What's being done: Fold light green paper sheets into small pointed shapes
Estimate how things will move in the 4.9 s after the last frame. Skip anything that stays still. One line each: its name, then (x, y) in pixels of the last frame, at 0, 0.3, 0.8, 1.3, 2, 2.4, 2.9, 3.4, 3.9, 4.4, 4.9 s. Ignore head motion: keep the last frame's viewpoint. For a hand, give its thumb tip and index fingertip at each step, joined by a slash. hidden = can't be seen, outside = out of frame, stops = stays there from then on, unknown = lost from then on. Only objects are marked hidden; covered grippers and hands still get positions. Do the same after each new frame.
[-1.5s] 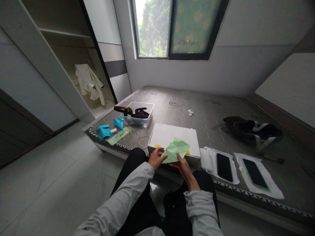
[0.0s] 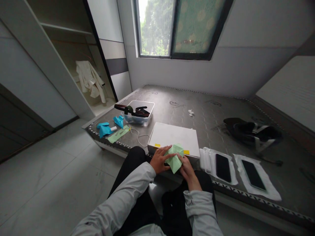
light green origami paper: (175, 159) (175, 152) (172, 154) (170, 158) (169, 154) (169, 150) (168, 153) (167, 151) (168, 153) (166, 152) (165, 149)
left hand: (170, 166)/(175, 154) (171, 161)/(174, 159) (167, 154)/(165, 150) (167, 153)/(167, 154) (170, 154)/(168, 153) (169, 152)/(167, 149) (170, 153)/(169, 150) (170, 154)/(169, 150) (172, 157)/(170, 151) (170, 155)/(169, 151) (167, 153)/(168, 155)
right hand: (177, 154)/(175, 152) (177, 154)/(176, 153) (172, 156)/(172, 154) (170, 158)/(170, 156) (168, 158)/(168, 151) (169, 157)/(166, 150) (168, 158)/(167, 151) (170, 158)/(168, 150) (172, 157)/(169, 149) (169, 160)/(167, 149) (168, 159)/(165, 151)

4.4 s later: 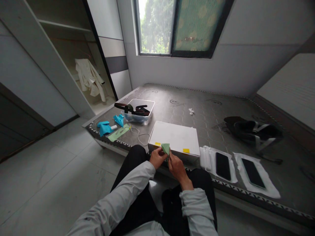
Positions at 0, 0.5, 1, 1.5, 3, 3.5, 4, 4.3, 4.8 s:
light green origami paper: (166, 150) (165, 148) (168, 152) (169, 157) (171, 155) (176, 156) (171, 158) (169, 154) (173, 154)
left hand: (170, 153)/(169, 149) (167, 151)/(168, 153) (167, 150)/(169, 150) (165, 153)/(169, 151) (168, 151)/(166, 147) (173, 161)/(172, 153) (168, 152)/(167, 154) (166, 149)/(169, 152) (167, 150)/(166, 150)
right hand: (169, 158)/(167, 148) (169, 158)/(166, 149) (172, 156)/(170, 151) (173, 155)/(172, 152) (177, 152)/(178, 148) (177, 153)/(176, 152) (174, 154)/(177, 148) (167, 161)/(169, 151) (176, 152)/(175, 147)

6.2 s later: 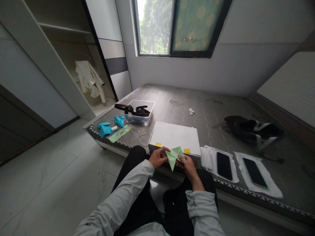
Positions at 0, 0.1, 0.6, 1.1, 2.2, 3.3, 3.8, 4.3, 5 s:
light green origami paper: (174, 157) (174, 155) (173, 157) (169, 152) (170, 154) (169, 157) (171, 157) (170, 157) (167, 157)
left hand: (168, 157)/(169, 153) (169, 154)/(167, 154) (173, 158)/(171, 154) (170, 153)/(171, 151) (170, 154)/(172, 148) (168, 157)/(170, 149) (164, 156)/(171, 151) (167, 151)/(170, 152) (168, 152)/(169, 152)
right hand: (177, 154)/(175, 156) (176, 156)/(173, 156) (175, 153)/(172, 155) (170, 157)/(169, 149) (170, 159)/(171, 148) (172, 158)/(170, 150) (177, 156)/(173, 151) (175, 154)/(172, 152) (171, 157)/(171, 152)

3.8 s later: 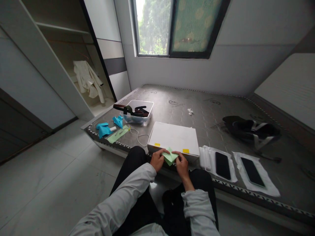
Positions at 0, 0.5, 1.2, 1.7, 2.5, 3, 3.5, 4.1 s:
left hand: (163, 156)/(170, 151) (166, 151)/(169, 152) (167, 152)/(168, 152) (169, 159)/(173, 154) (169, 153)/(166, 153) stops
right hand: (176, 157)/(172, 152) (174, 154)/(171, 153) (170, 157)/(170, 152) (178, 152)/(175, 148) (173, 154)/(173, 147) (174, 152)/(168, 151) (176, 152)/(169, 152) (171, 156)/(169, 155)

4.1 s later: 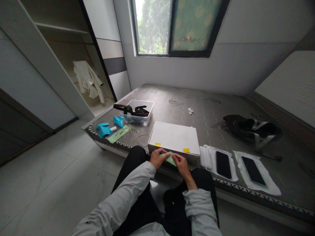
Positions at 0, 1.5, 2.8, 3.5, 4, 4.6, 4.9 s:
light green origami paper: (170, 158) (171, 151) (170, 156) (169, 157) (169, 154) (172, 150) (174, 153)
left hand: (171, 154)/(168, 155) (171, 153)/(171, 150) (166, 155)/(170, 151) (168, 152)/(168, 151) (166, 148)/(166, 150) (163, 145)/(161, 148) (167, 150)/(167, 152)
right hand: (171, 155)/(169, 154) (169, 157)/(170, 148) (173, 157)/(171, 151) (172, 154)/(171, 153) (175, 152)/(174, 153) (182, 151)/(182, 151) (176, 154)/(178, 149)

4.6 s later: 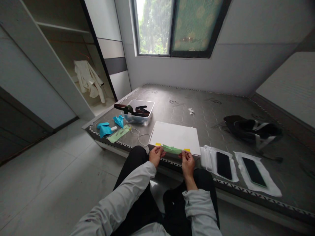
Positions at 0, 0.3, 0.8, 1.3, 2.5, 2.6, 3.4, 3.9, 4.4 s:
light green origami paper: (172, 150) (174, 154) (174, 155) (173, 155) (172, 153) (172, 154) (174, 152) (175, 151) (188, 138)
left hand: (164, 146)/(162, 148) (168, 151)/(168, 152) (167, 150)/(168, 152) (168, 151)/(168, 152) (172, 154)/(170, 153) (171, 153)/(170, 153) (165, 148)/(167, 148) (165, 147)/(165, 145) (167, 152)/(168, 151)
right hand: (183, 151)/(183, 152) (177, 154)/(179, 149) (176, 154)/(176, 153) (176, 154)/(174, 153) (174, 153)/(173, 154) (175, 152)/(173, 154) (185, 150)/(181, 151) (186, 152)/(185, 149) (197, 142)/(198, 143)

